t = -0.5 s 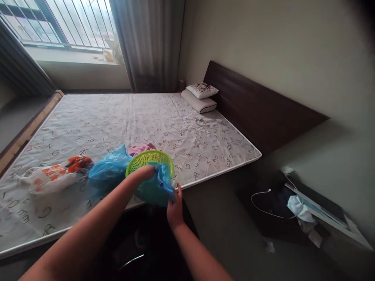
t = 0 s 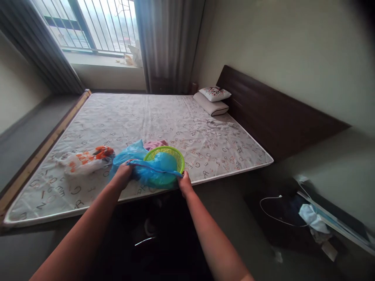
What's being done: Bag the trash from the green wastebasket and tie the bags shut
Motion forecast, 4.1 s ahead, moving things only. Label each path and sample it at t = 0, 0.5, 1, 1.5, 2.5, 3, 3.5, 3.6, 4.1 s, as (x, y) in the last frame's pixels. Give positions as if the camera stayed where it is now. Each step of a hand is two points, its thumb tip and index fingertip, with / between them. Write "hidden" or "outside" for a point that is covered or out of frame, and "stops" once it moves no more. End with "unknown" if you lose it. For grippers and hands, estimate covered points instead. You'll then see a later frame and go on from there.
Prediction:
green plastic wastebasket: (164, 166) (137, 201) (140, 201) (138, 207) (134, 219) (139, 221) (139, 219) (140, 218) (146, 196)
empty blue plastic bag: (156, 170) (140, 207) (145, 206) (143, 211) (137, 216) (141, 220) (141, 219) (141, 218) (147, 197)
left hand: (139, 163)/(138, 163) (118, 193)/(116, 190) (119, 201)/(120, 199) (122, 206)/(122, 207) (120, 195)/(123, 194) (131, 191)/(132, 189) (121, 201)/(121, 197) (124, 204)/(123, 197) (125, 187)/(125, 180)
right hand: (175, 174)/(179, 172) (167, 190)/(168, 187) (173, 185)/(175, 184) (175, 189)/(177, 190) (161, 189)/(159, 186) (160, 188)/(159, 187) (164, 207)/(164, 195) (164, 204)/(164, 194) (168, 190)/(170, 179)

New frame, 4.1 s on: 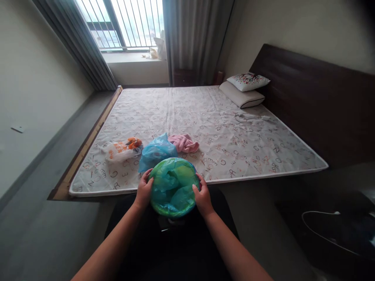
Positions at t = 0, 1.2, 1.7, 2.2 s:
green plastic wastebasket: (173, 187) (174, 183) (176, 178) (176, 178)
empty blue plastic bag: (173, 188) (175, 185) (176, 179) (176, 179)
left hand: (154, 176)/(153, 169) (158, 175)/(156, 165) (133, 191)/(129, 182) (130, 197)/(127, 188)
right hand: (194, 184)/(195, 174) (193, 180)/(194, 167) (202, 175)/(201, 168) (206, 183)/(208, 174)

